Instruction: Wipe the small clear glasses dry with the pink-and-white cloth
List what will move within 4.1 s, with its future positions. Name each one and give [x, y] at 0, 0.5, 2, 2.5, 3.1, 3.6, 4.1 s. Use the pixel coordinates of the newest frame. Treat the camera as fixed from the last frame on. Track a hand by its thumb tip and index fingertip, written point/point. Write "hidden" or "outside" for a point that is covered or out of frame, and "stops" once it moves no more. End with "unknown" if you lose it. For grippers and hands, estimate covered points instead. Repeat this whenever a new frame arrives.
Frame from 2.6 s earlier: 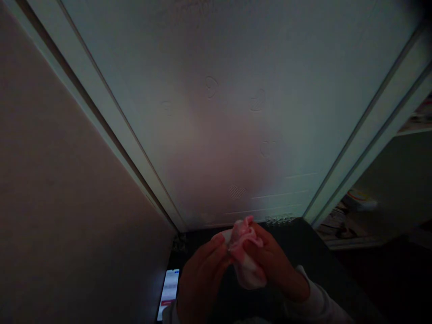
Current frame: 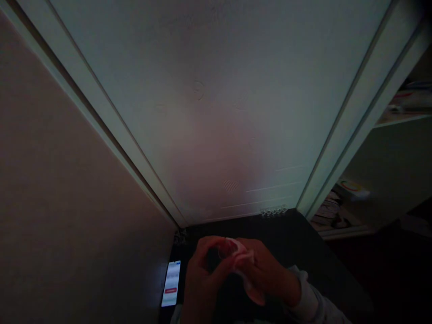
pink-and-white cloth: [243, 265] [241, 258] [233, 249] [242, 257] [235, 263] [240, 263] [234, 245]
small clear stemmed glass: [227, 249] [235, 255] [227, 250] [227, 257] [221, 249] [228, 250] [232, 239]
left hand: [231, 257]/[226, 245] [235, 264]/[238, 247] [232, 250]/[229, 240] [232, 260]/[226, 246] [223, 254]/[221, 239] [233, 251]/[232, 238] [233, 238]/[236, 232]
right hand: [232, 258]/[227, 264] [223, 226]/[221, 241] [223, 223]/[218, 236] [237, 224]/[236, 241] [230, 228]/[224, 244] [223, 233]/[217, 244] [221, 223]/[218, 234]

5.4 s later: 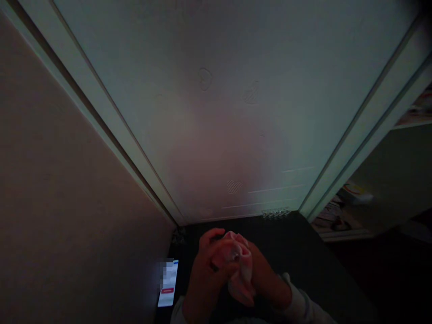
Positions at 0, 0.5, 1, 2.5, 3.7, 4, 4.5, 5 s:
pink-and-white cloth: [241, 266] [238, 267] [232, 244] [240, 249] [238, 255] [235, 258] stops
small clear stemmed glass: [232, 255] [232, 249] [224, 244] hidden [229, 249] [225, 248] [218, 249] [218, 253]
left hand: [236, 263]/[233, 244] [231, 255]/[234, 238] [227, 243]/[228, 234] [233, 253]/[241, 242] [232, 255]/[232, 245] [229, 254]/[228, 245] [224, 252]/[221, 244] [224, 257]/[222, 249]
right hand: [227, 255]/[220, 246] [219, 241]/[216, 249] [231, 226]/[218, 233] [236, 229]/[234, 243] [232, 236]/[229, 249] [233, 237]/[231, 255] [228, 250]/[229, 258] [231, 253]/[227, 260]

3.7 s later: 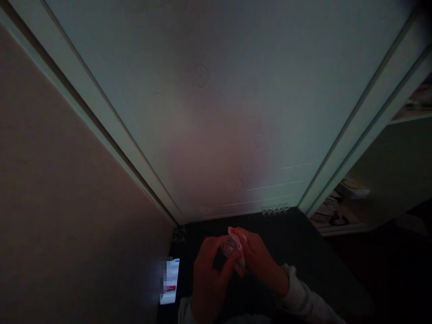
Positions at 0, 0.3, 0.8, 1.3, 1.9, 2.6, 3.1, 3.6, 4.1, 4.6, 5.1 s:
pink-and-white cloth: [238, 252] [235, 255] [234, 257] [234, 258] [233, 265] [232, 255] [234, 253] [233, 264] [235, 250] [239, 258] [244, 247]
small clear stemmed glass: [229, 247] [225, 246] [218, 247] [218, 250] [216, 249] [219, 243] [223, 248] [215, 241] [223, 247] [230, 247] [237, 255]
left hand: [233, 252]/[232, 243] [229, 251]/[228, 243] [224, 250]/[221, 242] [224, 254]/[222, 247] [220, 250]/[219, 246] [223, 247]/[222, 241] [226, 251]/[225, 239] [209, 239]/[209, 229] [226, 251]/[222, 251] [228, 250]/[232, 248] [237, 266]/[231, 251]
right hand: [232, 234]/[229, 246] [233, 234]/[232, 252] [228, 247]/[230, 255] [231, 250]/[228, 257] [235, 244]/[226, 257] [226, 233]/[226, 248] [226, 233]/[228, 248] [228, 239]/[228, 256] [242, 232]/[230, 244] [235, 244]/[227, 242] [252, 226]/[245, 238]

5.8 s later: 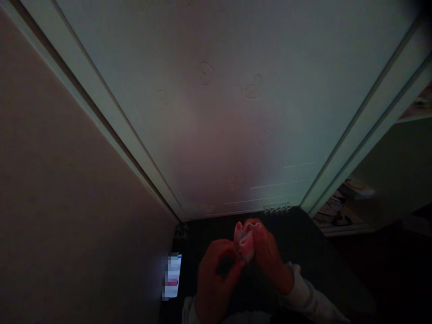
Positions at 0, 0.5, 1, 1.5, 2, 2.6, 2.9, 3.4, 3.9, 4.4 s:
pink-and-white cloth: [246, 241] [250, 240] [249, 238] [249, 237] [252, 244] [255, 254] [257, 255] [260, 265] [251, 264] [258, 280]
small clear stemmed glass: [239, 250] [239, 245] [236, 243] [237, 243] [238, 253] [238, 252] [237, 253] [235, 254] [238, 260] [240, 264]
left hand: [240, 262]/[237, 251] [234, 260]/[233, 246] [235, 261]/[233, 256] [236, 257]/[237, 255] [234, 267]/[237, 262] [231, 277]/[234, 268] [231, 276]/[231, 265] [230, 275]/[227, 263] [233, 280]/[236, 276] [232, 284]/[241, 278]
right hand: [255, 226]/[244, 236] [263, 218]/[247, 224] unknown

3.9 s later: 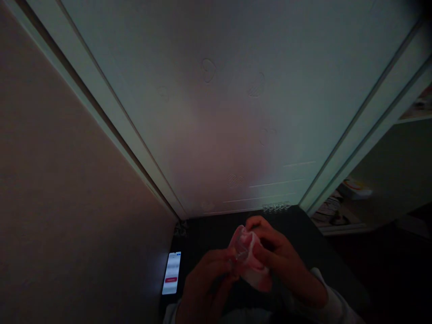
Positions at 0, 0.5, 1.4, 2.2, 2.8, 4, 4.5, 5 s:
pink-and-white cloth: [250, 258] [257, 275] [245, 278] [244, 271] [241, 266] [246, 251] stops
small clear stemmed glass: [238, 255] [240, 258] [224, 263] [227, 259] [225, 260] [240, 245] stops
left hand: [232, 275]/[235, 270] [231, 278]/[240, 272] [211, 270]/[221, 266] [216, 265]/[217, 242] [222, 264]/[224, 254] [237, 260]/[234, 246] [241, 257]/[239, 248] [237, 256]/[237, 249]
right hand: [253, 245]/[244, 247] [248, 252]/[247, 259] [246, 270]/[241, 280] [244, 261]/[247, 268] [243, 262]/[241, 270] [256, 244]/[233, 228] unknown

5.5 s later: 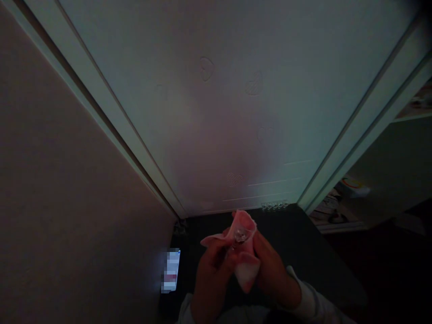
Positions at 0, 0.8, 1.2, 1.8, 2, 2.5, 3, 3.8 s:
pink-and-white cloth: [242, 248] [244, 253] [247, 259] [246, 266] [242, 259] [244, 284] [239, 283] [235, 261]
small clear stemmed glass: [239, 238] [227, 241] [235, 239] [235, 237] [231, 236] [221, 248] [222, 245] [212, 236]
left hand: [236, 252]/[235, 245] [228, 249]/[228, 238] [235, 253]/[234, 241] [242, 251]/[231, 240] [230, 247]/[226, 236] [228, 251]/[228, 243] [226, 250]/[220, 241] [214, 233]/[215, 231]
right hand: [248, 231]/[233, 229] [242, 231]/[238, 223] [246, 234]/[235, 223] [240, 234]/[228, 229] [240, 233]/[226, 232] [231, 259]/[223, 275] [219, 259]/[216, 267] [231, 239]/[222, 250]

